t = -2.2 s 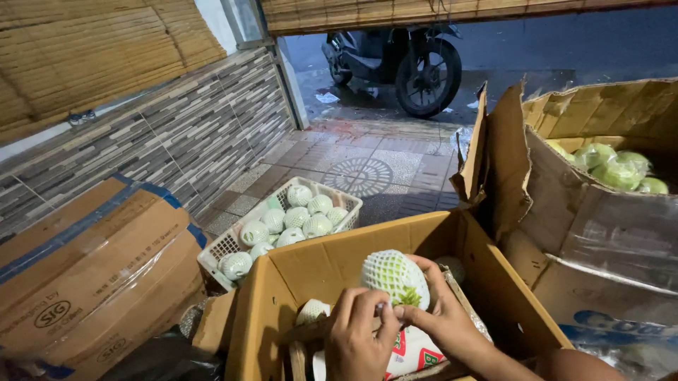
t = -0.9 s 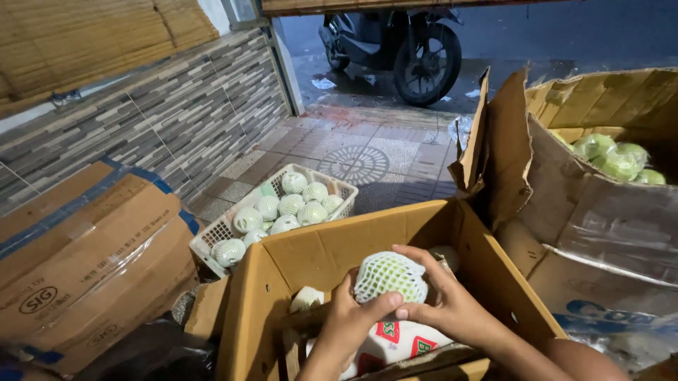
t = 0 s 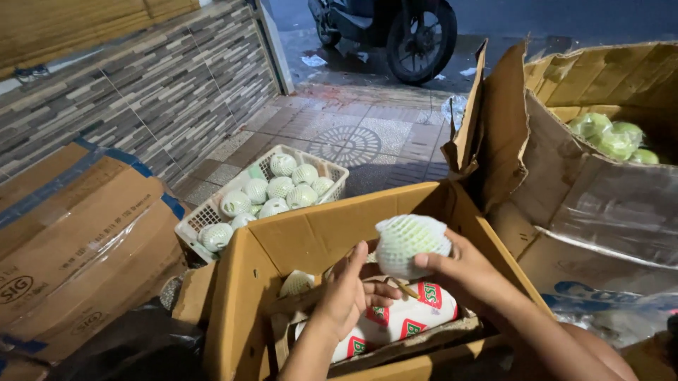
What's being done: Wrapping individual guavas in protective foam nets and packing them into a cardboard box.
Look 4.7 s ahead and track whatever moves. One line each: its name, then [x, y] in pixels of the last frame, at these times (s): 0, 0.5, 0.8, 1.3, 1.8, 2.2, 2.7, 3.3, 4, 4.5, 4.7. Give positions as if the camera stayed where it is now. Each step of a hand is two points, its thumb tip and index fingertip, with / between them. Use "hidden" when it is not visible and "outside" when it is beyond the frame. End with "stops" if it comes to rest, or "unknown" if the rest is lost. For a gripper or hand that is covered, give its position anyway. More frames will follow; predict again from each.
green guava in white foam net: [411, 246] [445, 225] [447, 215] [444, 210] [446, 210] [449, 239] [423, 297] [456, 302] [456, 300] [459, 300] [453, 299]
cling film roll with red and green labels: [387, 321] [376, 323] [377, 320] [374, 319] [373, 318] [374, 310] [375, 302] [378, 315] [371, 319] stops
left hand: [363, 245]/[385, 243] [391, 309]/[399, 296] [400, 287]/[404, 280] [431, 263]/[425, 261] [426, 317]/[436, 301] [415, 290]/[420, 281] [401, 264]/[403, 264] [352, 293]/[355, 301] [320, 315]/[329, 316] [317, 299]/[319, 299] [331, 293]/[327, 298]
right hand: [418, 259]/[412, 234] [465, 200]/[440, 209] [469, 191]/[441, 205] [466, 185]/[438, 197] [470, 189]/[438, 194] [456, 249]/[441, 227] [431, 306]/[410, 288] [464, 312]/[422, 283] [464, 307]/[431, 284] [465, 304]/[434, 286] [459, 305]/[432, 285]

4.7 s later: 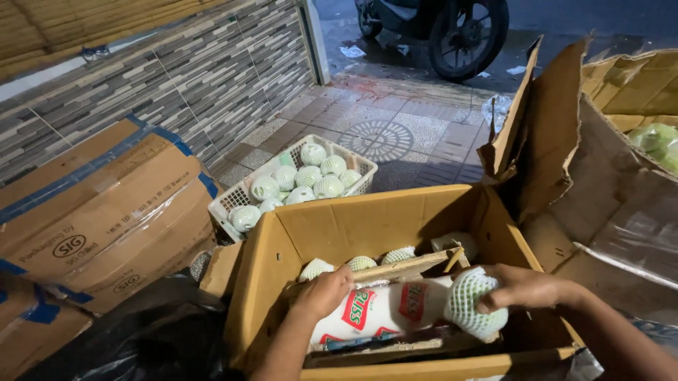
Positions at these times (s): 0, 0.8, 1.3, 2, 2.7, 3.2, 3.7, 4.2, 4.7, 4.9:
green guava in white foam net: [475, 303] [477, 279] [485, 282] [483, 281] [488, 267] [501, 250] [452, 278] [420, 308] [418, 312] [404, 292]
cling film roll with red and green labels: [386, 309] [392, 313] [393, 314] [392, 313] [375, 296] [394, 312] [395, 325] [380, 315] [351, 316] [359, 314]
piece of clear cling film: hidden hidden hidden hidden hidden hidden hidden [419, 243] [435, 284] [443, 319]
left hand: [350, 282]/[346, 287] [330, 291]/[340, 293] [350, 290]/[342, 278] [340, 287]/[337, 284] [334, 246]/[333, 249] [398, 267]/[393, 272] [427, 284]/[427, 278] [413, 242]/[417, 246] [435, 275]/[441, 278] [443, 324]/[445, 323]
right hand: [480, 309]/[454, 286] [482, 279]/[471, 271] [490, 281]/[472, 269] [490, 283]/[484, 258] [512, 270]/[471, 250] [529, 251]/[493, 234] [448, 280]/[436, 248] [416, 291]/[408, 298] [413, 281]/[406, 291] [433, 282]/[426, 296]

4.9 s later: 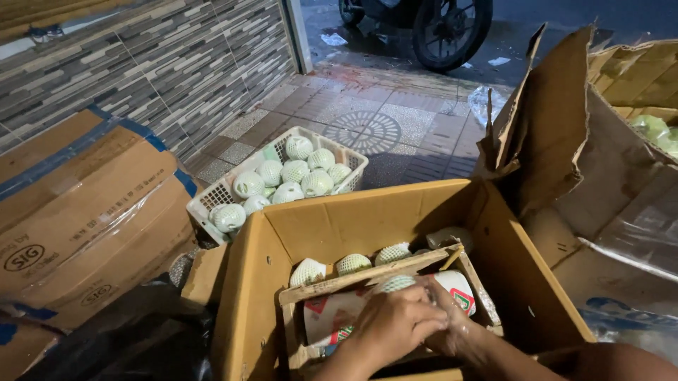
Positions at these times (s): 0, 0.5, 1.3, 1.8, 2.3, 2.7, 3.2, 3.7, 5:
green guava in white foam net: [397, 288] [409, 291] [398, 293] [396, 294] [396, 297] [388, 292] [390, 302] [387, 277] [373, 248]
cling film roll with red and green labels: [355, 315] [348, 311] [366, 309] [347, 308] [340, 310] [344, 308] [353, 308] [392, 299] [392, 299]
small knife with yellowish handle: [450, 260] [450, 260] [450, 260] [450, 260] [450, 260] hidden hidden hidden [482, 197]
piece of clear cling film: [443, 317] [419, 295] [400, 325] [400, 305] [404, 296] [390, 292] [394, 300] [398, 271] [386, 245]
left hand: [443, 323]/[445, 322] [420, 293]/[425, 289] [414, 345]/[405, 328] [390, 275]/[382, 294] [392, 272]/[385, 280] [395, 282]/[377, 278] [392, 287]/[394, 288] [379, 256]/[380, 269] [368, 223]/[372, 240]
right hand: [426, 277]/[419, 291] [423, 295]/[416, 290] [401, 278]/[392, 287] [394, 291]/[391, 292] [410, 308]/[410, 294] [400, 278]/[390, 287] [392, 300]/[383, 290] [449, 260]/[439, 248] [521, 193]/[506, 189]

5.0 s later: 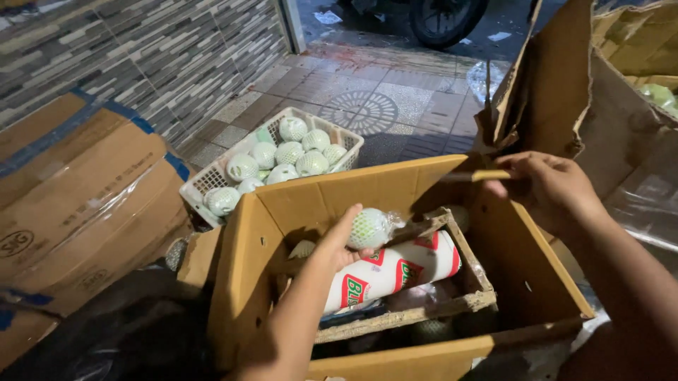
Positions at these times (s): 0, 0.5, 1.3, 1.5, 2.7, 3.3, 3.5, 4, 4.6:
green guava in white foam net: [368, 230] [367, 224] [371, 222] [370, 220] [339, 146] [313, 157] [348, 172] [389, 227] [438, 236]
cling film roll with red and green labels: [383, 274] [383, 274] [394, 268] [375, 269] [380, 310] stops
wooden film dispenser frame: [387, 282] [387, 282] [387, 282] [387, 282] [387, 282] [382, 301] stops
small knife with yellowish handle: [477, 176] [402, 280] hidden hidden hidden [439, 252] hidden hidden hidden
piece of clear cling film: [380, 226] [380, 222] [382, 220] [382, 218] [349, 142] [323, 153] [353, 171] [390, 215] [441, 223]
left hand: [362, 204]/[367, 222] [365, 199]/[366, 218] [369, 196]/[363, 217] [368, 193]/[362, 213] [315, 126]/[342, 149] [274, 118]/[310, 136] [319, 143]/[340, 162] [389, 227]/[372, 219] [398, 233]/[406, 206]
right hand: [516, 170]/[500, 167] [438, 301]/[427, 283] [360, 271]/[362, 268] [386, 262]/[388, 268] [477, 247]/[486, 253] [441, 254]/[435, 252] [464, 262]/[460, 260] [426, 267]/[442, 251] [446, 237]/[422, 222]

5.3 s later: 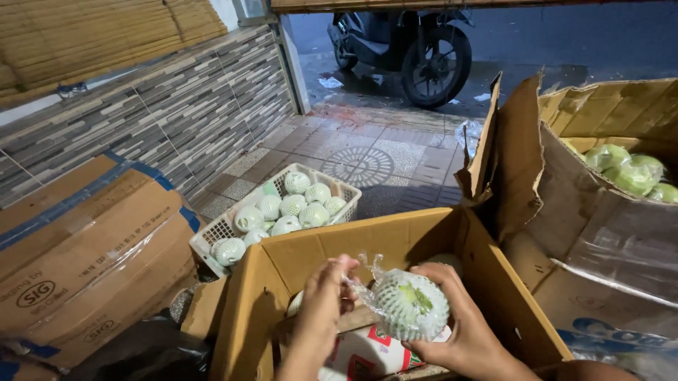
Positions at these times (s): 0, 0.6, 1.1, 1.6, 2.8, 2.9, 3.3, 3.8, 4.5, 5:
green guava in white foam net: [411, 306] [404, 307] [394, 329] [389, 327] [397, 341] [395, 344] [405, 357] [443, 354] [415, 347] [401, 317]
piece of clear cling film: [397, 300] [395, 303] [386, 323] [383, 316] [391, 335] [391, 336] [397, 347] [436, 348] [411, 341] [396, 314]
left hand: [345, 261]/[361, 265] [352, 303]/[349, 316] [366, 300]/[372, 298] [348, 278]/[356, 253] [371, 305]/[384, 309] [370, 305]/[384, 302] [364, 295]/[375, 297] [385, 323]/[389, 319] [386, 313]/[393, 314] [363, 293]/[372, 287]
right hand: [407, 336]/[413, 274] [402, 335]/[404, 276] [392, 363]/[383, 301] [395, 357]/[384, 299] [406, 370]/[387, 321] [407, 372]/[388, 337] [417, 378]/[381, 344] [448, 322]/[410, 339] [458, 271]/[429, 282] [404, 337]/[395, 286]

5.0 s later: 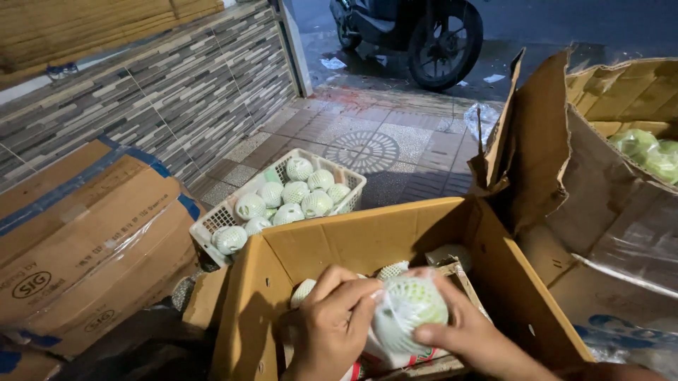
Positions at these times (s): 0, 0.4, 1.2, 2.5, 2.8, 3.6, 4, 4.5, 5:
green guava in white foam net: [410, 314] [410, 338] [402, 319] [409, 293] [436, 280] [490, 270] [618, 287] outside outside
piece of clear cling film: [405, 311] [407, 333] [399, 315] [405, 291] [432, 279] [491, 267] [619, 286] outside outside
left hand: [370, 290]/[381, 284] [373, 291]/[383, 287] [369, 285]/[377, 276] [375, 295]/[382, 289] [406, 283]/[413, 276] [494, 294]/[489, 281] [636, 331]/[608, 292] outside outside
right hand: [413, 335]/[403, 280] [438, 270]/[384, 308] [440, 307]/[390, 299] [404, 332]/[426, 282] [425, 318]/[456, 273] [614, 367]/[665, 290] outside outside outside

